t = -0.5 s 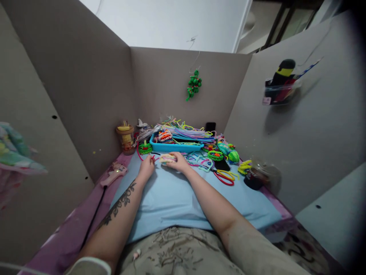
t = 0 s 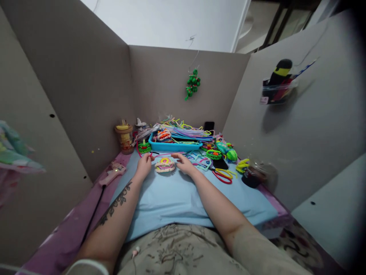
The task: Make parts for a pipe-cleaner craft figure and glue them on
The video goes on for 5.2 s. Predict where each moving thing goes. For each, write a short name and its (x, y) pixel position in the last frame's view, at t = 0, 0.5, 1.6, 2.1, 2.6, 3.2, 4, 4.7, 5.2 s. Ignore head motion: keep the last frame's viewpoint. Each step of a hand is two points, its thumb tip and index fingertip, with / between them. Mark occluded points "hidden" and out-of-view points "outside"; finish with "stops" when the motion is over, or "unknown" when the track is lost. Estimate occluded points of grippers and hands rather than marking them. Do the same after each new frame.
round multicolored pipe-cleaner shell: (165, 165) (165, 165) (165, 165) (167, 162) (166, 157) (155, 166) (171, 169) stops
hot pink pipe cleaner: (148, 156) (149, 158) (146, 159) (148, 159) (148, 157) (147, 157) (151, 158) stops
left hand: (151, 158)/(154, 159) (156, 160)/(159, 162) (159, 164)/(159, 161) (161, 163)/(162, 161) (157, 157)/(157, 165) (156, 156)/(160, 161) (163, 162)/(164, 162) (169, 173)/(171, 162) (167, 171)/(165, 159)
right hand: (176, 165)/(170, 156) (172, 164)/(166, 158) (168, 173)/(166, 158) (172, 162)/(173, 153) (168, 166)/(170, 150) (160, 182)/(151, 173) (179, 152)/(177, 152) (175, 156)/(166, 160) (176, 161)/(172, 154)

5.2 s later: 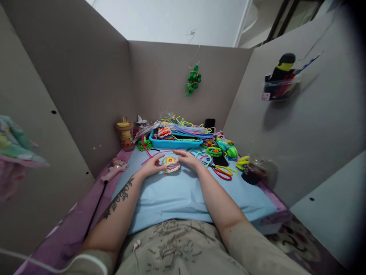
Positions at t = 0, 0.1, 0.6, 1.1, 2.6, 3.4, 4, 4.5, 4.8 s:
round multicolored pipe-cleaner shell: (170, 163) (169, 164) (163, 161) (163, 162) (166, 162) stops
hot pink pipe cleaner: (153, 156) (153, 156) (148, 156) (146, 157) (150, 154) (145, 154) stops
left hand: (167, 168)/(165, 156) (167, 169)/(166, 158) (161, 165)/(162, 156) (158, 165)/(160, 155) (158, 158)/(161, 156) (161, 160)/(164, 158) stops
right hand: (176, 157)/(172, 151) (177, 168)/(171, 154) (168, 172)/(165, 154) (169, 171)/(165, 153) (168, 159)/(165, 154) (168, 159)/(167, 160) (170, 153)/(169, 157) (169, 158)/(167, 158) (171, 158)/(169, 159)

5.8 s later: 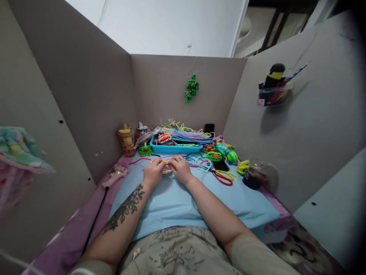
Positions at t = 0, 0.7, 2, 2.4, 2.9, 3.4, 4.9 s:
hot pink pipe cleaner: (148, 159) (145, 162) (143, 164) (146, 168) stops

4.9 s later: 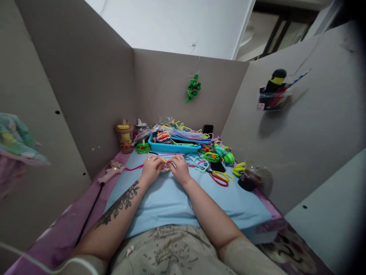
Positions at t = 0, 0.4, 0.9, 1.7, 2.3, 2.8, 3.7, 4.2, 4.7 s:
hot pink pipe cleaner: (142, 166) (143, 174) (142, 176) (141, 166) (136, 169) (139, 166) (156, 176) stops
red and yellow handled scissors: (217, 176) (217, 176) (217, 176) (218, 178) (219, 179) (231, 175) (207, 176) (191, 176) (191, 176)
left hand: (164, 163)/(164, 164) (166, 163)/(167, 165) (164, 163)/(166, 163) (147, 165)/(149, 167) (148, 168)/(147, 169) (146, 166)/(145, 168) (173, 161)/(173, 162) (175, 164)/(175, 167) (176, 165)/(176, 167)
right hand: (168, 163)/(166, 163) (171, 159)/(171, 161) (173, 155)/(174, 157) (219, 180)/(218, 177) (221, 182)/(224, 182) (231, 178)/(235, 181) unknown

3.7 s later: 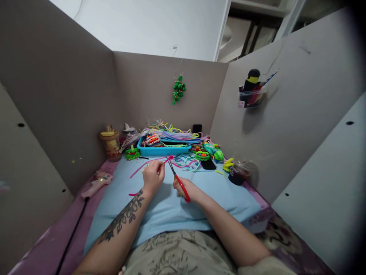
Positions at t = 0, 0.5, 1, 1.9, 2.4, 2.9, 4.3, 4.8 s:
hot pink pipe cleaner: (146, 183) (147, 185) (147, 184) (145, 183) (144, 185) (139, 177) (132, 166) (131, 167)
red and yellow handled scissors: (197, 177) (182, 180) (182, 180) (183, 176) (203, 175) (205, 177) stops
left hand: (163, 166)/(163, 167) (166, 169)/(166, 172) (167, 169)/(167, 172) (163, 169)/(164, 171) (164, 170)/(165, 172) (161, 169)/(162, 171) (153, 165)/(153, 164) (152, 164)/(153, 165)

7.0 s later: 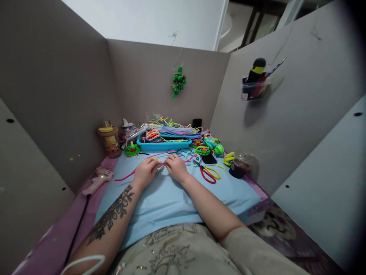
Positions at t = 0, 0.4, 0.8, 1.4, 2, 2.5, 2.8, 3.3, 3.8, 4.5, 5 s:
hot pink pipe cleaner: (134, 173) (138, 179) (133, 173) (138, 170) (133, 172) (136, 170) (141, 173) (135, 169) stops

